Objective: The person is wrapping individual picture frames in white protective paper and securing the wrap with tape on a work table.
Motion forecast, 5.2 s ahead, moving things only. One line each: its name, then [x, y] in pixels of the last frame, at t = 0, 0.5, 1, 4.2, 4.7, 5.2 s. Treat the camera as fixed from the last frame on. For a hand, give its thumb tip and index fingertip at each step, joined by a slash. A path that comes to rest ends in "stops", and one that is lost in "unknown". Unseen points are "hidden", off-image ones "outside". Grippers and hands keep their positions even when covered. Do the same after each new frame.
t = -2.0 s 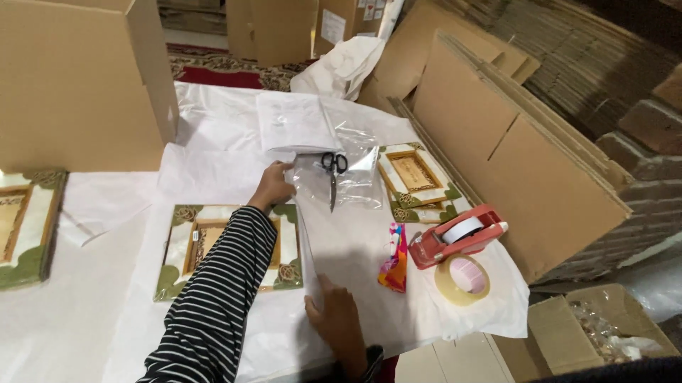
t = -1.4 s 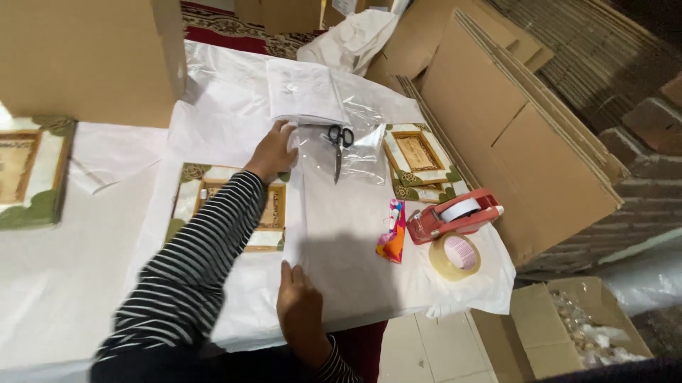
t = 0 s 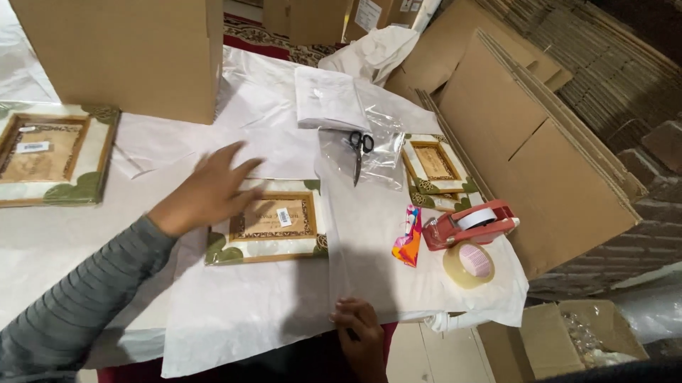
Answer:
left hand: [263, 195]/[264, 162] [335, 179]/[321, 155] [337, 176]/[319, 147] unknown
right hand: [334, 317]/[332, 321] [334, 321]/[332, 325] [344, 322]/[342, 314] [291, 227]/[303, 190] stops

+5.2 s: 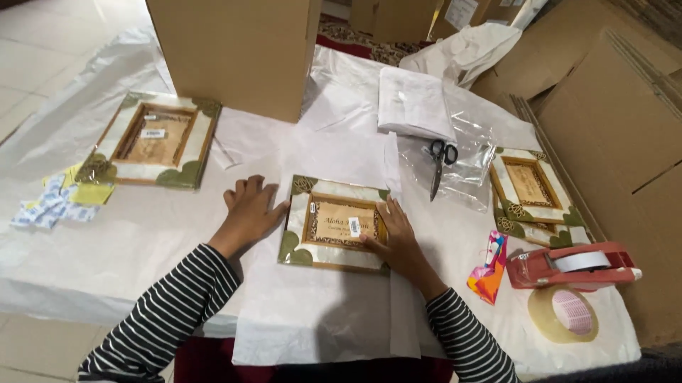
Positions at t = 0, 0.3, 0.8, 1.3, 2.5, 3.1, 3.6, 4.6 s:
white wrapping paper sheet: [332, 236] [334, 232] [335, 235] [337, 240] [343, 232] [352, 238] [352, 233] [356, 242]
left hand: [289, 201]/[275, 187] [284, 201]/[280, 178] [283, 202]/[273, 184] [284, 199]/[273, 193] [311, 206]/[307, 173] [322, 178]/[327, 147] [306, 146]/[297, 136] [303, 204]/[303, 178]
right hand: [359, 236]/[378, 202] [361, 236]/[379, 202] [361, 238]/[378, 204] [365, 244]/[379, 205] [238, 380]/[249, 330] [269, 335]/[260, 342] [268, 335]/[258, 340] [289, 342]/[291, 344]

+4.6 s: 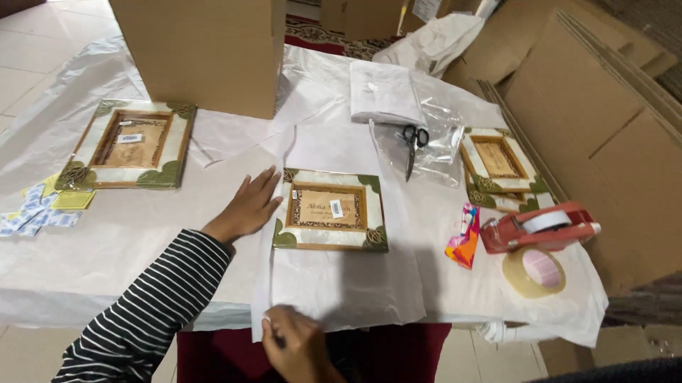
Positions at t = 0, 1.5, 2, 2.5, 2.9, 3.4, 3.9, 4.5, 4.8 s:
white wrapping paper sheet: [332, 223] [323, 223] [321, 221] [322, 219] [319, 233] [320, 231] [327, 233] [331, 235] [334, 225]
green and white picture frame: [330, 210] [321, 212] [320, 210] [322, 208] [317, 223] [326, 217] stops
left hand: [279, 193]/[278, 170] [306, 212]/[298, 181] [312, 210]/[305, 183] [312, 211]/[306, 182] [276, 221]/[283, 191] [226, 238]/[234, 214] [269, 217]/[274, 194] [306, 187]/[298, 165] [309, 180]/[300, 156]
right hand: [273, 320]/[275, 320] [342, 215]/[358, 187] [330, 214]/[346, 188] [331, 216]/[347, 188] [368, 227]/[366, 205] [407, 241]/[407, 223] [234, 354]/[265, 307] [251, 338]/[248, 336] [265, 330]/[275, 306]

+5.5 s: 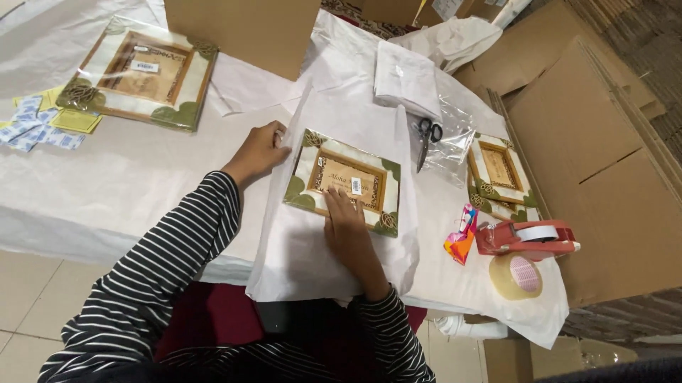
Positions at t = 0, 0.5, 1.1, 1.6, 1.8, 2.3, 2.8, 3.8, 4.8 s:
left hand: [288, 154]/[287, 134] [285, 144]/[291, 136] [299, 158]/[304, 137] [315, 155]/[307, 131] [323, 154]/[309, 130] [339, 182]/[327, 145] [341, 182]/[332, 150] [410, 186]/[400, 156] [412, 162]/[396, 132]
right hand: [330, 218]/[323, 194] [307, 250]/[304, 217] [270, 286]/[266, 287] [418, 277]/[419, 259] [417, 202]/[431, 199] [396, 187]/[399, 175] [373, 181]/[389, 166] [392, 292]/[395, 267] [385, 297]/[387, 281]

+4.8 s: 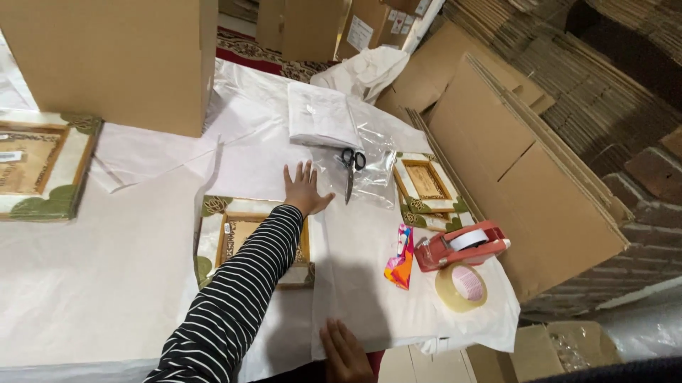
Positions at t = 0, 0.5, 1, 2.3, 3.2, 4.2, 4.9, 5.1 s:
white wrapping paper sheet: [259, 253] [261, 254] [264, 257] [267, 265] [265, 261] [268, 255] [271, 245] [273, 244]
left hand: [335, 195]/[316, 169] [327, 194]/[318, 170] [180, 240]/[178, 213] [184, 322]/[206, 302] [193, 370]/[219, 304] [200, 333]/[210, 312] [197, 310]/[187, 320] [193, 300]/[199, 296]
right hand: [325, 350]/[323, 331] [323, 359]/[322, 309] [330, 247]/[329, 225] [338, 319]/[320, 297] [329, 301]/[320, 287] [325, 322]/[324, 313] [327, 298]/[336, 303] [329, 290]/[331, 283]

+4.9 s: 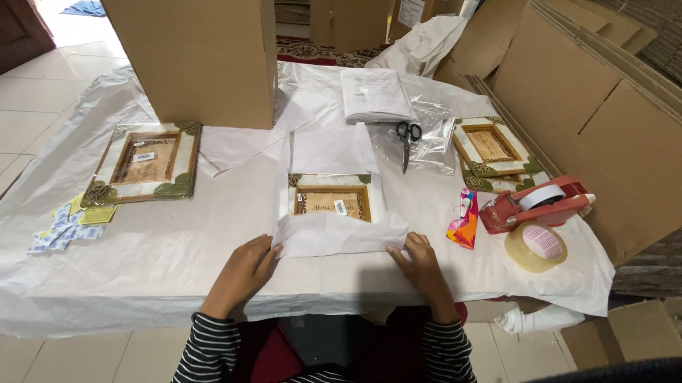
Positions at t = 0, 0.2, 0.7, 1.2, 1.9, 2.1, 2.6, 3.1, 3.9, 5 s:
left hand: [280, 250]/[274, 258] [276, 242]/[280, 242] [277, 224]/[278, 224] [285, 212]/[282, 204] [285, 208]/[280, 199] [285, 208]/[280, 198] [282, 202]/[281, 185] [289, 198]/[283, 171] [289, 200]/[286, 170] [280, 204]/[287, 198]
right hand: [388, 249]/[397, 254] [388, 241]/[390, 236] [381, 224]/[382, 219] [379, 208]/[384, 202] [379, 202]/[380, 198] [377, 203]/[377, 197] [373, 204]/[379, 181] [375, 205]/[372, 172] [374, 207]/[367, 168] [379, 207]/[379, 197]

